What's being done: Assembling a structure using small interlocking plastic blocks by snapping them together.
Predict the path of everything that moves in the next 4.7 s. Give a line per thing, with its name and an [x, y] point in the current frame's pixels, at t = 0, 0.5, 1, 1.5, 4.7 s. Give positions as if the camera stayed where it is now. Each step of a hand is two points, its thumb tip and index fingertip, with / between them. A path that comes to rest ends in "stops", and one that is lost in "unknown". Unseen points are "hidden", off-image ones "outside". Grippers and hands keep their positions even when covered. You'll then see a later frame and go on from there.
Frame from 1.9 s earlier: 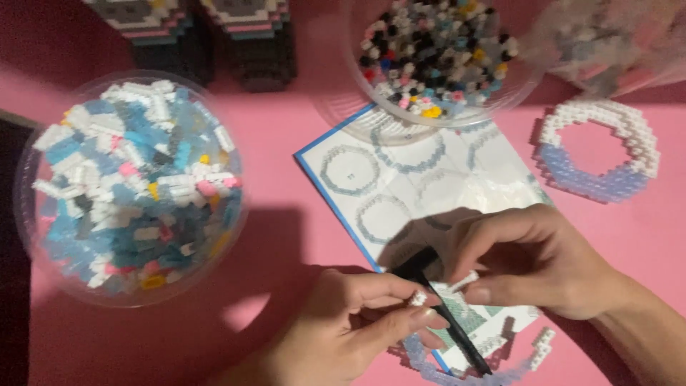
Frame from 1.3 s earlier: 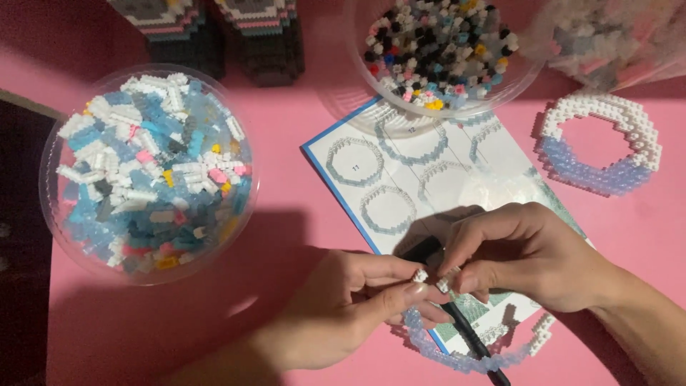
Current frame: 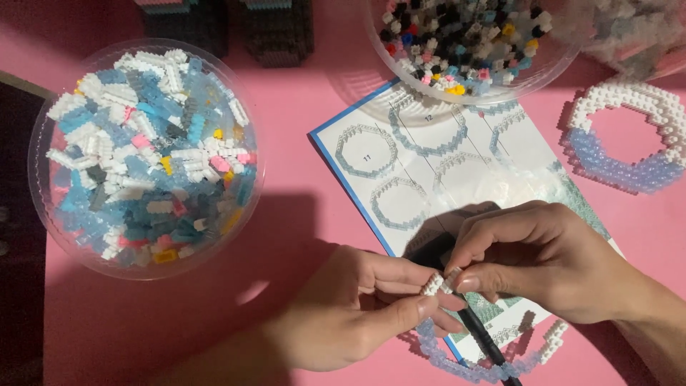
curved blue and white block assembly: [482, 372] [483, 375] [479, 375] [480, 376] outside
right hand: [463, 281]/[449, 277] [457, 284]/[446, 285] [455, 283]/[448, 287] [454, 285]/[447, 288] [494, 275]/[502, 278]

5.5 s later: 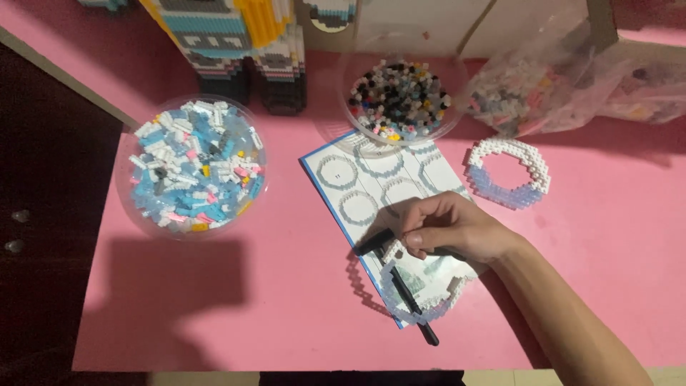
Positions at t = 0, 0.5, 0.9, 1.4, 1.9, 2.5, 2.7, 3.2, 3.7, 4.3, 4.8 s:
curved blue and white block assembly: [413, 316] [428, 321] [431, 320] [411, 300] [415, 305] [416, 310] [416, 311] [425, 296] [425, 296] [428, 297] [428, 307]
right hand: [408, 243]/[415, 249] [408, 239]/[413, 247] [404, 247]/[411, 256] [471, 219]/[441, 239] [454, 258]/[449, 297] [454, 260]/[449, 292] [453, 261]/[449, 295] [399, 303]/[393, 303] [395, 303]/[391, 312] [394, 304]/[392, 303] [392, 310]/[391, 315]

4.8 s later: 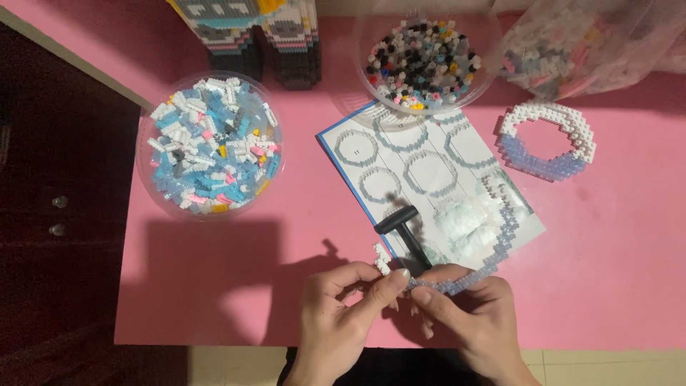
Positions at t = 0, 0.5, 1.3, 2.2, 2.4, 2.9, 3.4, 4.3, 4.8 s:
curved blue and white block assembly: [456, 286] [454, 277] [449, 261] [441, 258] [436, 259] [429, 269] [427, 266] [428, 267] [429, 278]
left hand: [404, 273]/[400, 301] [402, 265]/[396, 288] [401, 259]/[400, 268] [410, 262]/[408, 268] [407, 260]/[408, 272] [404, 266]/[409, 269] [347, 228]/[375, 245] [394, 260]/[392, 249] [388, 261]/[388, 246]
right hand: [417, 289]/[415, 294] [434, 285]/[422, 278] [427, 267]/[423, 276] [424, 267]/[419, 275] [420, 267]/[414, 267] [478, 240]/[472, 256] [479, 246]/[478, 260] [472, 245]/[476, 266] [475, 254]/[474, 272]

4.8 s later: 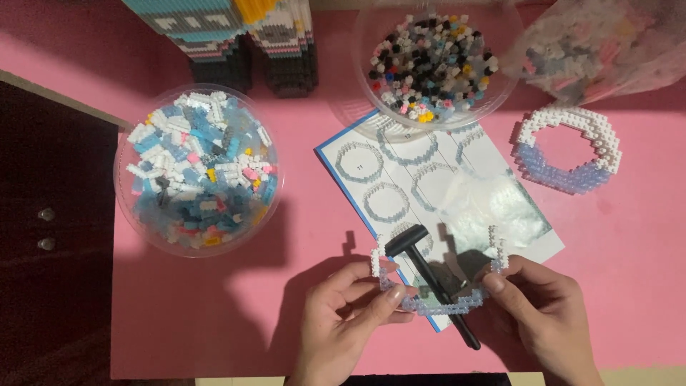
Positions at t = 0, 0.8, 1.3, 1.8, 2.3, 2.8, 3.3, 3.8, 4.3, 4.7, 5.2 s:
curved blue and white block assembly: [442, 307] [449, 309] [453, 301] [477, 303] [477, 306] [478, 304] stops
left hand: [397, 292]/[396, 272] [400, 290]/[399, 276] [391, 279]/[390, 261] [409, 271]/[418, 264] [418, 270]/[428, 273] [417, 271]/[426, 273] [416, 265]/[431, 258] [418, 269]/[428, 256] [417, 269]/[426, 258] [421, 273]/[427, 263] [422, 278]/[426, 265]
right hand: [489, 276]/[488, 296] [516, 259]/[511, 266] [523, 253]/[517, 262] [550, 249]/[535, 272] [550, 251]/[539, 268] [551, 250]/[537, 271] [558, 248]/[542, 270] stops

